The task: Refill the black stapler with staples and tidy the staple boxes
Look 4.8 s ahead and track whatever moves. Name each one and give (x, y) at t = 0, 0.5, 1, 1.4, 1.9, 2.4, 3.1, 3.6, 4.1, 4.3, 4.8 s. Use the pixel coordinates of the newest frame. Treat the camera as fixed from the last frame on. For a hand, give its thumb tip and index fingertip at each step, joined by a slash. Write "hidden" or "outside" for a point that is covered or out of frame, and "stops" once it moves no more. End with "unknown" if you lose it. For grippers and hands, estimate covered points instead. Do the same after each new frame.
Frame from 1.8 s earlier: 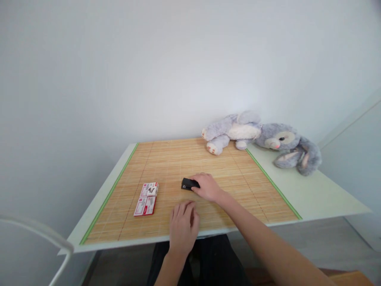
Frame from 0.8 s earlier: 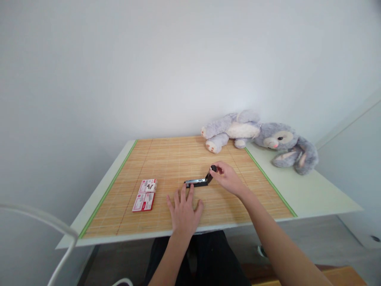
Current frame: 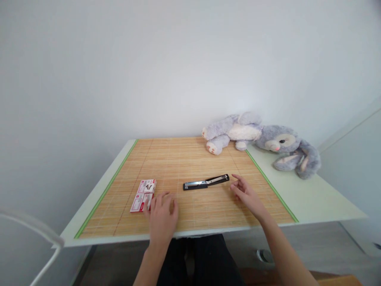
red and white staple box: (146, 200) (167, 208) (203, 202) (203, 203) (206, 201) (191, 202) (198, 202) (205, 201) (202, 203) stops
left hand: (173, 202)/(175, 195) (168, 215)/(171, 202) (201, 208)/(204, 192) (200, 211)/(200, 194) (191, 209)/(191, 200) (191, 209)/(191, 200) (191, 209)/(191, 200) (191, 209)/(191, 200) (198, 211)/(198, 201) (197, 210)/(194, 199) (192, 196)/(191, 189)

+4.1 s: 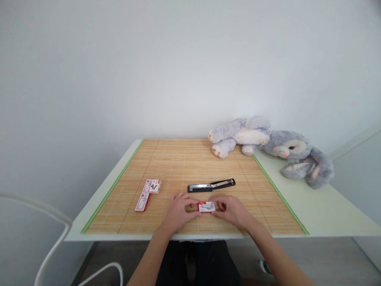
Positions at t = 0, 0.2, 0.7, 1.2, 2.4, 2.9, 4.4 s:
black stapler: (211, 187) (211, 187) (210, 189) (209, 195) (215, 195) (213, 195) (216, 190)
left hand: (202, 214)/(202, 204) (201, 212)/(198, 202) (196, 198)/(195, 191) (198, 202)/(197, 194) (197, 202)/(197, 194) unknown
right hand: (214, 212)/(211, 203) (211, 213)/(209, 199) (204, 196)/(203, 195) (203, 196)/(202, 195) (236, 195)/(233, 180) (227, 187)/(224, 183) (219, 193)/(227, 195)

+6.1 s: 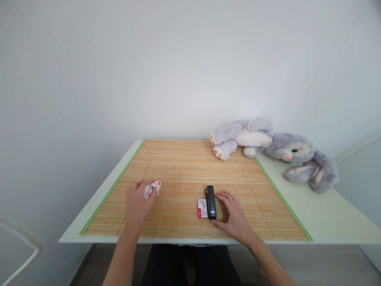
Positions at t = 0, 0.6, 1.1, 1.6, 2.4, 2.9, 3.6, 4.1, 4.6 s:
red and white staple box: (148, 191) (145, 183) (199, 205) (203, 208) (205, 217) stops
red and white staple box: (142, 204) (142, 204) (142, 204) (142, 204) (162, 202) (202, 204) stops
small white printed box: (157, 187) (157, 187) (157, 187) (157, 187) (157, 187) (157, 187) (157, 187) (176, 185) (201, 188)
left hand: (155, 188)/(154, 182) (150, 181)/(143, 182) (203, 205)/(199, 204) (204, 204)/(203, 204) (167, 203)/(161, 199) (203, 205)/(199, 198) (180, 196)/(179, 194) (173, 182)/(172, 184) (199, 187)/(199, 184)
right hand: (215, 220)/(216, 197) (214, 220)/(215, 197) (214, 220)/(214, 199) (214, 220)/(213, 204) (214, 220)/(214, 203) (214, 220)/(213, 205) (213, 221)/(215, 200) (211, 222)/(216, 202) (211, 222)/(214, 206)

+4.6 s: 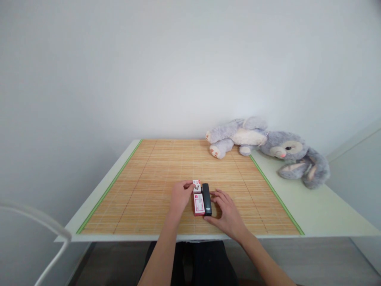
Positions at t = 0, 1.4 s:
left hand: (195, 185)/(196, 182) (202, 201)/(194, 188)
right hand: (207, 219)/(210, 203) (208, 215)/(207, 210)

